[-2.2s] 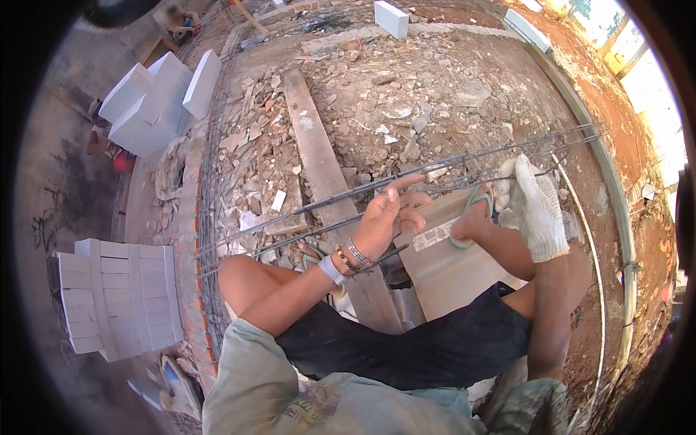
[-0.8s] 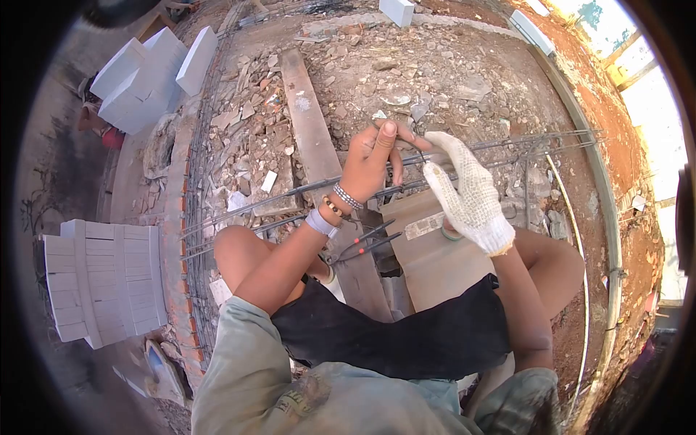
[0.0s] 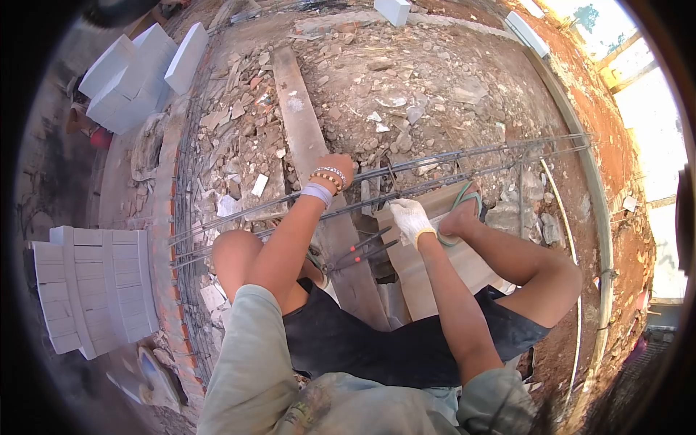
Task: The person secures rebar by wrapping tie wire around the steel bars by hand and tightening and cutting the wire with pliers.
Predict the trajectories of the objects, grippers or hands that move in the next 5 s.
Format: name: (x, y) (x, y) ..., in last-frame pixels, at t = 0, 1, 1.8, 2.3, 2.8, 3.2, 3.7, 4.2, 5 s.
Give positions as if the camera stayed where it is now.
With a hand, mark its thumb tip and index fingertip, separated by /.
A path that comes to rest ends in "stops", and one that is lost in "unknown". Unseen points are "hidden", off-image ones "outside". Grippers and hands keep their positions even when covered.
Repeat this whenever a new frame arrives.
pliers with black and red handles: (356, 254) (356, 254) (356, 254) (356, 254) (356, 254) (356, 255) (390, 242) (388, 142) (355, 147)
length of thin tie wire: (389, 185) (380, 181) (373, 159) (347, 154) (339, 152) (333, 150) (325, 147) hidden hidden
left hand: (355, 166)/(343, 167) (370, 166)/(366, 165) (372, 173)/(373, 169) (370, 171)/(372, 168) (370, 174)/(369, 173) (372, 171)/(370, 164) (355, 170)/(354, 169) (356, 165)/(357, 164) (347, 160)/(348, 157)
right hand: (394, 205)/(389, 207) (379, 191)/(378, 191) (379, 145)/(382, 146) (341, 139)/(339, 137) (411, 226)/(425, 229) (370, 230)/(375, 226) (403, 215)/(409, 220) (405, 133)/(406, 102) (374, 139)/(365, 107)

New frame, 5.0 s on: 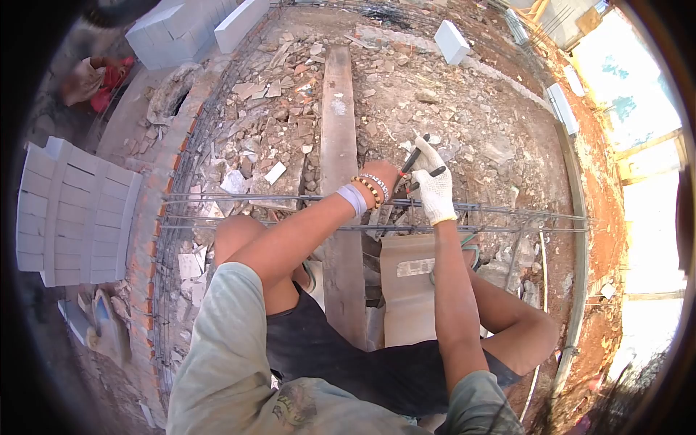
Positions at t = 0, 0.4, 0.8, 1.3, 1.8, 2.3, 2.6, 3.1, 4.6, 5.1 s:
pliers with black and red handles: (405, 178) (406, 181) (404, 174) (407, 172) (410, 179) (416, 161) (420, 158) (416, 166) (401, 166) (405, 162)
length of thin tie wire: hidden hidden hidden (381, 158) (415, 132) (423, 118) (435, 121) (426, 115) (389, 121) (391, 117)
left hand: (383, 184)/(384, 181) (384, 183)/(384, 183) (387, 187)/(387, 186) (387, 192)/(388, 192) (415, 196)/(404, 172) (422, 190)/(416, 171) (422, 191)/(414, 167) (426, 186)/(423, 151) (406, 183)/(397, 182) (414, 177)/(407, 183)
right hand: (420, 176)/(421, 142) (424, 174)/(427, 145) (413, 157)/(413, 142) (416, 150)/(424, 136) (415, 176)/(399, 168) (405, 146)/(447, 140) (413, 139)/(426, 132) (409, 146)/(424, 126) (416, 143)/(416, 141) (418, 142)/(416, 142)

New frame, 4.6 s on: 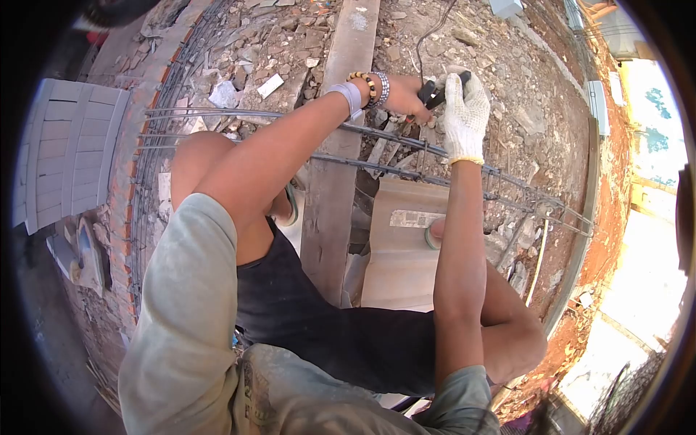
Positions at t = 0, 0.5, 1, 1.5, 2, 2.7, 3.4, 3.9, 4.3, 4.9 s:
pliers with black and red handles: (426, 100) (433, 96) (441, 97) (447, 98) (441, 120) (467, 130) (474, 155) (455, 128) (465, 132) (468, 126)
length of thin tie wire: (422, 41) (425, 37) (437, 40) (435, 46) (488, 78) (532, 131) (529, 120) (526, 111) (523, 113) (520, 107)
left hand: (427, 123)/(415, 120) (441, 119)/(428, 123) (437, 117)/(432, 118) (458, 120)/(451, 90) (450, 140)/(443, 77) (466, 145)/(452, 138) (464, 157)/(459, 154) (457, 143)/(450, 120) (463, 151)/(451, 131) (465, 144)/(453, 124)
right hand: (453, 77)/(451, 75) (455, 77)/(452, 77) (463, 82)/(457, 76) (432, 81)/(468, 74) (450, 99)/(450, 89) (480, 111)/(495, 113) (488, 142)/(481, 142) (477, 93)/(484, 97) (502, 111)/(498, 102) (499, 99)/(494, 90)

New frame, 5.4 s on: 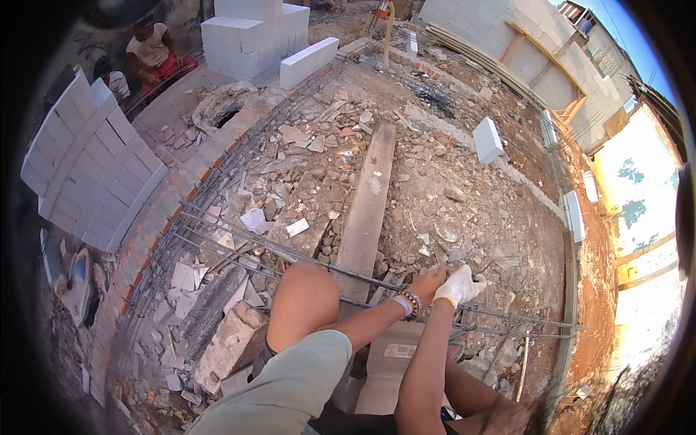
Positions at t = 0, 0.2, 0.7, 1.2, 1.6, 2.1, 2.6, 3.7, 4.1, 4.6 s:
pliers with black and red handles: (446, 281) (447, 288) (450, 305) (443, 289) (440, 284) (436, 283) (433, 282) (440, 283) (463, 285) (392, 271)
length of thin tie wire: (495, 260) (494, 264) (491, 274) (488, 284) (484, 267) (473, 258) hidden (488, 259) (526, 260) (571, 317)
left hand: (443, 293)/(444, 275) (445, 300)/(447, 292) (440, 306)/(438, 303) (441, 301)/(443, 280) (439, 294)/(427, 285) (444, 293)/(444, 279) (437, 300)/(433, 285) (440, 294)/(437, 277) (456, 298)/(452, 282) (404, 289)/(398, 281)
right hand: (466, 269)/(475, 274) (470, 279)/(477, 280) (465, 300)/(467, 302) (474, 271)/(469, 277) (458, 264)/(460, 265) (445, 268)/(451, 267) (453, 265)/(448, 271) (468, 262)/(457, 267) (511, 262)/(499, 254) (557, 304)/(535, 313)

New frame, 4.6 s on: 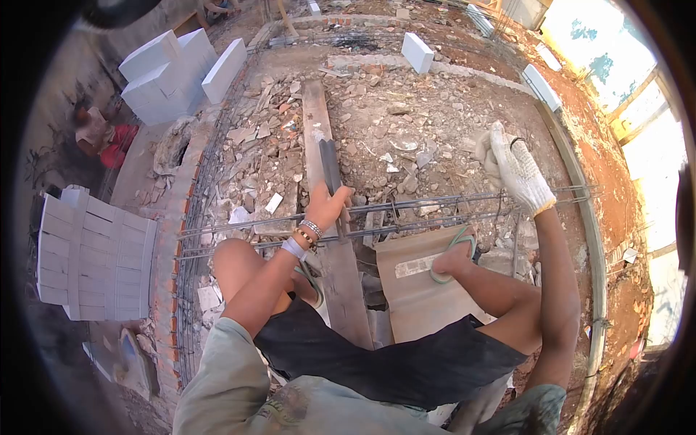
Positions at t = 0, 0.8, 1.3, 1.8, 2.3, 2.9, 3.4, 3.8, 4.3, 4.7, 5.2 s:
pliers with black and red handles: (333, 185) (363, 282) (344, 282) stops
length of thin tie wire: (518, 141) (491, 233) (489, 217) (493, 205) (490, 209) (490, 210) (479, 206) hidden hidden hidden (442, 231)
left hand: (348, 194)/(344, 192) (359, 293)/(362, 276) (346, 266)/(336, 252) (279, 251)/(279, 215) (280, 250)/(276, 216) (253, 221)/(252, 222) (251, 222)/(254, 219) (258, 198)/(258, 198) (256, 227)/(254, 225) (250, 229)/(252, 223) (269, 253)/(269, 244)
right hand: (486, 133)/(478, 156) (507, 224)/(507, 218) (516, 204)/(512, 194) (518, 198)/(517, 192) (517, 202)/(515, 200) (495, 207)/(495, 207) (507, 196)/(507, 198) unknown

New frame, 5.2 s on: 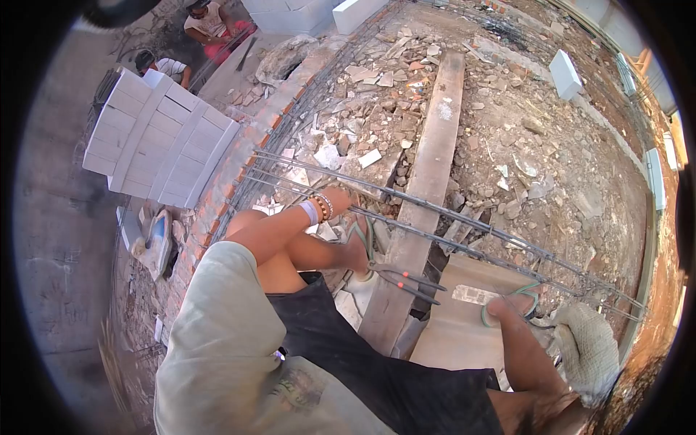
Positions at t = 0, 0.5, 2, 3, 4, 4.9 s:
length of thin tie wire: (541, 324) (549, 319) (541, 334) (565, 287) (547, 269) (545, 256)
left hand: (342, 210)/(347, 201) (336, 212)/(336, 207) (381, 259)/(380, 252) (475, 253)/(477, 241) (464, 251)/(463, 242) (545, 248)/(558, 237)
right hand: (556, 331)/(557, 321) (571, 331)/(573, 321) (586, 336)/(588, 326) (590, 309)/(595, 287) (556, 340)/(575, 272) (570, 303)/(581, 252)

